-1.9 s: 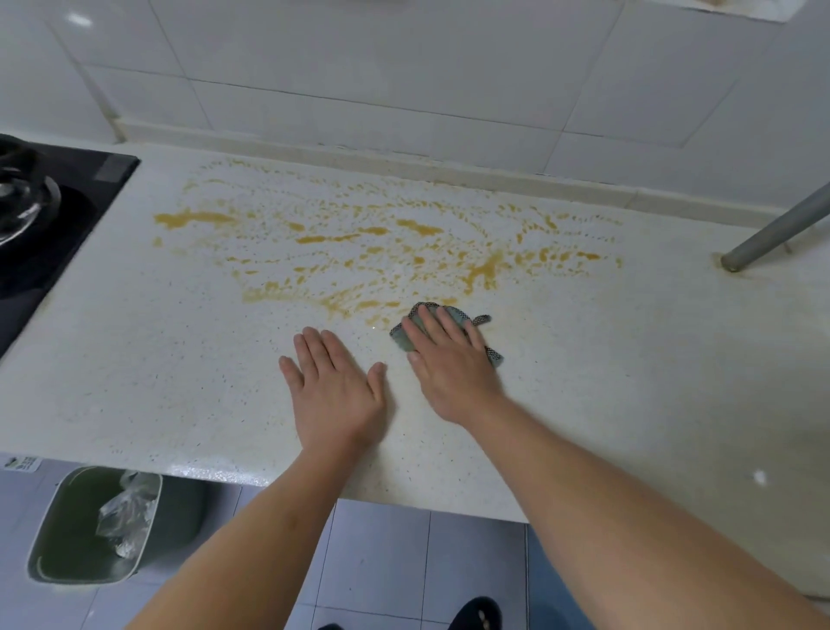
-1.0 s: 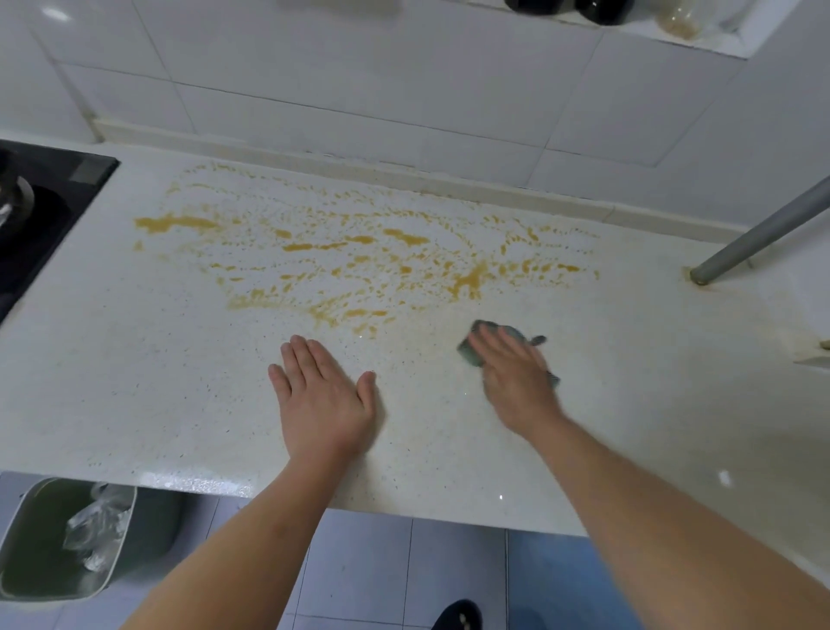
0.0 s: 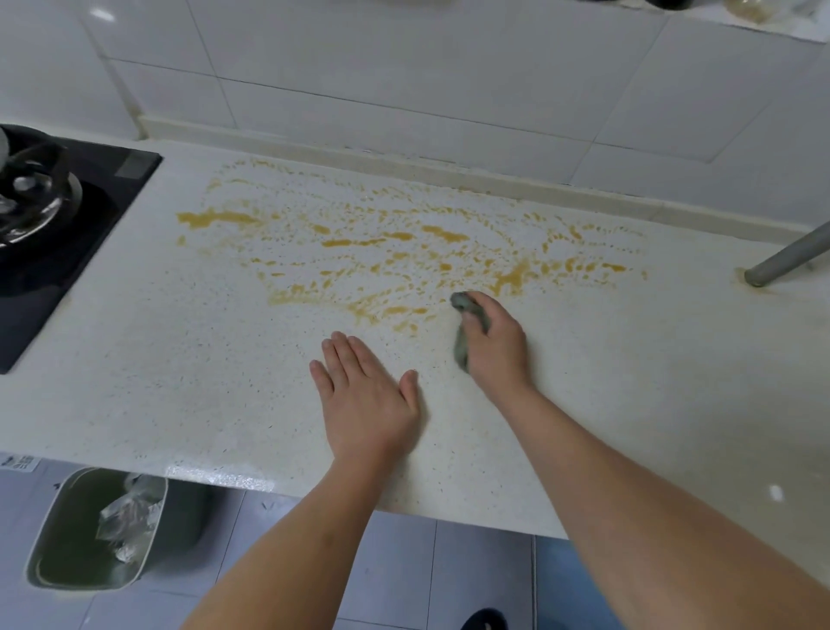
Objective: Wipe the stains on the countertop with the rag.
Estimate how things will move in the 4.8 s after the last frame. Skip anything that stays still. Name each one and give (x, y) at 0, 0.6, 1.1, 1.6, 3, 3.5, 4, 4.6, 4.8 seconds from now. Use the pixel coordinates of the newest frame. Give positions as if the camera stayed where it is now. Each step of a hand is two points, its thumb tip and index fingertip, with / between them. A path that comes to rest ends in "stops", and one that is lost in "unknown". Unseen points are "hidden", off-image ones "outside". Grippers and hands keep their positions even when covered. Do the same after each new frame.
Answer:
grey-green rag: (467, 325) (600, 334) (463, 340) (628, 329) (411, 323) (413, 338) (325, 344) (511, 395) (497, 376)
left hand: (406, 369)/(344, 338) (406, 369)/(346, 338) (408, 371)/(347, 341) (406, 370)/(344, 340) (264, 360)/(215, 337) (266, 366)/(220, 343) (262, 364)/(218, 348) (386, 387)/(385, 352) (480, 386)/(463, 358)
right hand: (468, 313)/(464, 293) (571, 341)/(566, 310) (439, 369)/(421, 335) (595, 331)/(602, 300) (382, 336)/(402, 309) (397, 352)/(406, 319) (295, 374)/(302, 331) (475, 404)/(494, 365) (464, 418)/(460, 367)

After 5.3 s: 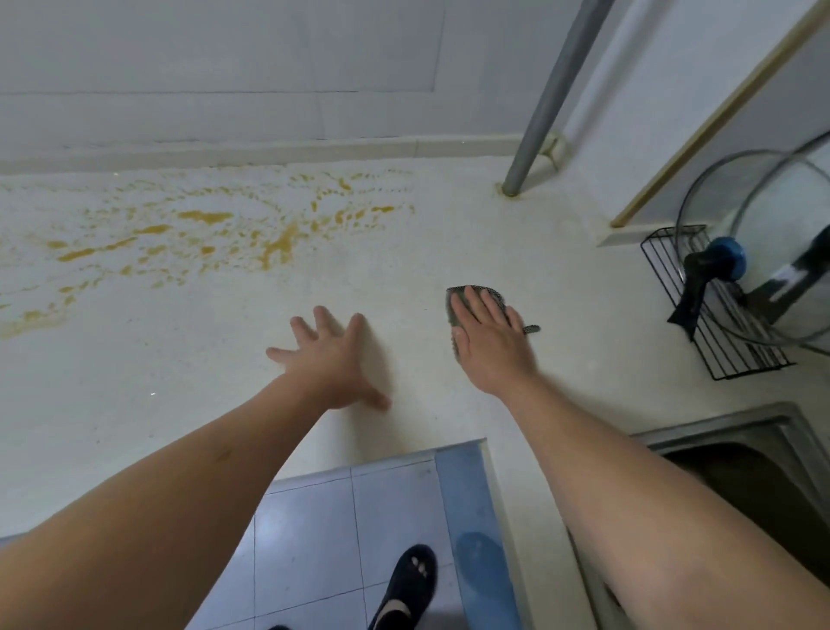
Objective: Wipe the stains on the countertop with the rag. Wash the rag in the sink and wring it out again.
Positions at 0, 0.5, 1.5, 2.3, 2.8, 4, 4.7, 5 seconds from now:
grey-green rag: (477, 313) (535, 362) outside outside outside outside outside outside
left hand: (394, 406)/(362, 323) (392, 410)/(355, 321) outside outside outside outside outside outside
right hand: (461, 326)/(459, 297) (551, 341)/(540, 322) outside outside outside outside outside outside

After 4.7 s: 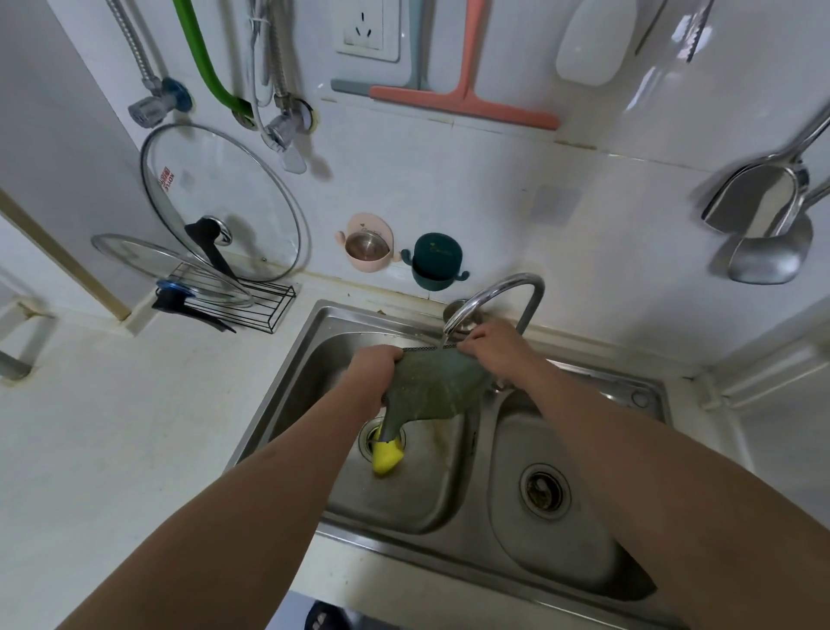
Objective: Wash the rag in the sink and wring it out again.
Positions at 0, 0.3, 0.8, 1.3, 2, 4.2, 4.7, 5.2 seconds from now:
grey-green rag: (433, 384) (452, 384) (466, 385) (427, 364) (429, 374) (417, 373) (426, 383) (437, 368)
left hand: (399, 359)/(403, 366) (420, 352)/(423, 356) (440, 347)/(444, 349) (429, 352)/(435, 345) (414, 350)/(409, 348) (421, 359)/(414, 362) (427, 370)/(440, 375) (437, 348)/(441, 357)
right hand: (457, 346)/(458, 354) (477, 343)/(481, 355) (487, 345)/(493, 358) (438, 349)/(430, 349) (439, 337)/(437, 339) (469, 376)/(454, 366) (425, 369)/(420, 362) (494, 378)/(485, 378)

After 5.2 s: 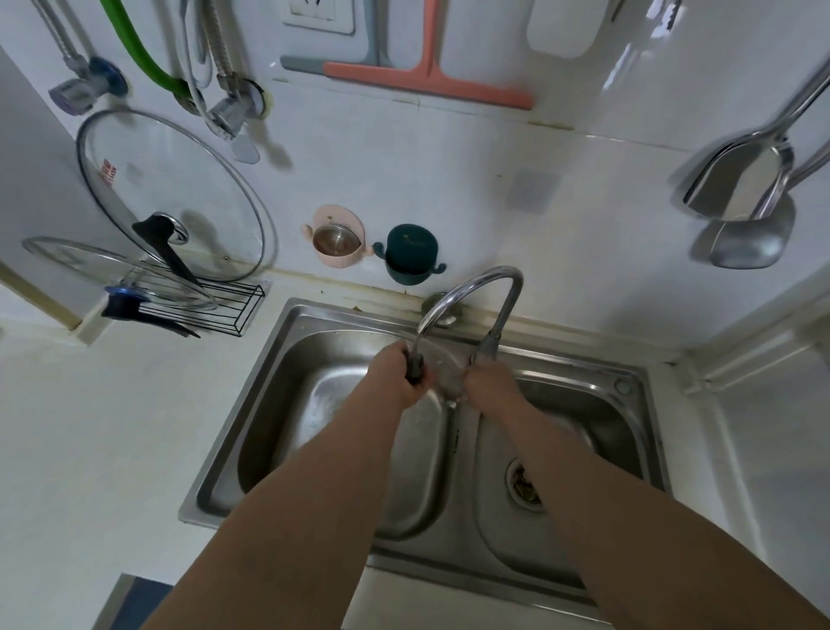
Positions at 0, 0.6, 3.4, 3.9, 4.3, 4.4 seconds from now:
grey-green rag: (414, 368) (374, 375) hidden hidden (287, 341) (294, 323)
left hand: (414, 346)/(417, 356) (392, 376)/(388, 372) unknown
right hand: (475, 375)/(465, 375) (426, 388)/(416, 354) unknown

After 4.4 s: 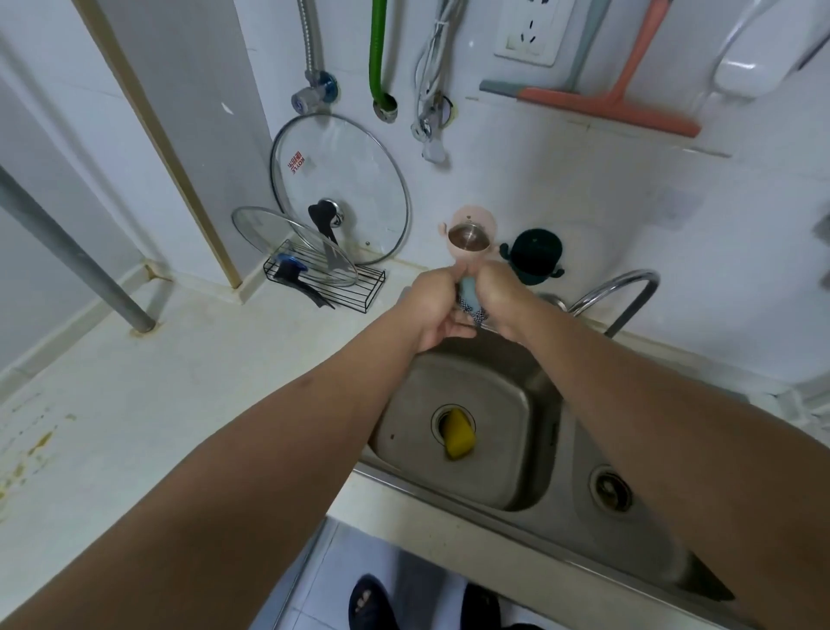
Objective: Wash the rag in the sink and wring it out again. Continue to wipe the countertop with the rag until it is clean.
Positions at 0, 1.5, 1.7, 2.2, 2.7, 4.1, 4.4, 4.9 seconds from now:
grey-green rag: (468, 296) (459, 320) (482, 320) (482, 296) (399, 296) (99, 443) (126, 422) (145, 408)
left hand: (462, 267)/(481, 287) (452, 277)/(454, 273) (482, 269)/(476, 266) (409, 313)/(413, 316) (331, 342)/(338, 312) outside/(2, 481) (23, 516)/(37, 528) (49, 549)/(42, 561)
right hand: (459, 270)/(454, 274) (519, 234)/(515, 243) (485, 292)/(491, 296) (533, 233)/(534, 238) (462, 237)/(434, 237) (104, 430)/(87, 435) (130, 453)/(125, 415) (122, 432)/(106, 417)

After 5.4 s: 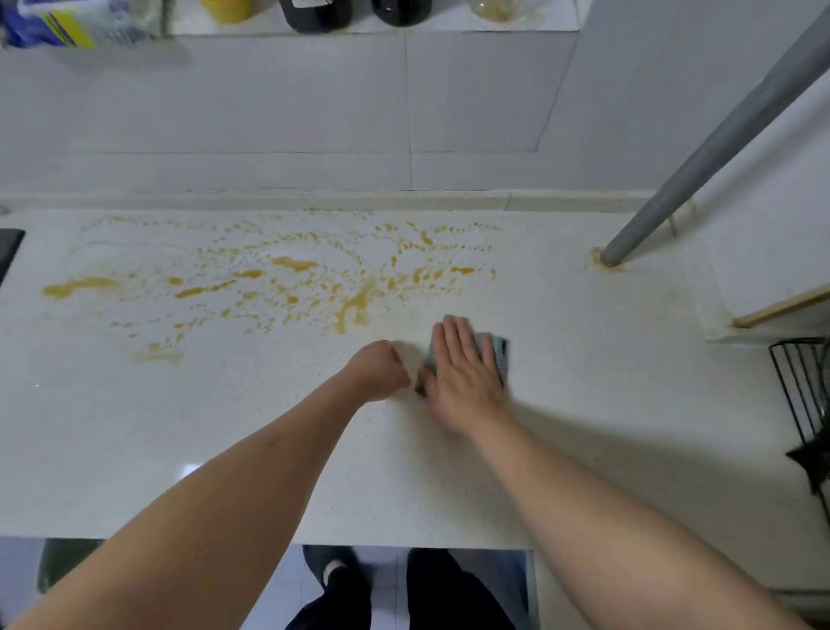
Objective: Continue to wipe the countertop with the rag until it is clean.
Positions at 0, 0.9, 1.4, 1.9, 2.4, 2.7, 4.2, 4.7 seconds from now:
grey-green rag: (469, 362) (353, 420) (359, 393) (439, 386) (309, 404) (261, 383) (200, 353) (200, 367)
left hand: (403, 377)/(398, 373) (270, 436)/(237, 383) (272, 429)/(228, 364) (267, 429)/(223, 362) (214, 415)/(194, 370) (100, 433)/(61, 399) (106, 434)/(67, 393) (100, 424)/(62, 368)
right hand: (427, 365)/(445, 322) (336, 437)/(322, 393) (326, 391)/(352, 352) (409, 383)/(430, 351) (286, 418)/(293, 375) (231, 389)/(254, 347) (174, 378)/(179, 336) (167, 388)/(178, 348)

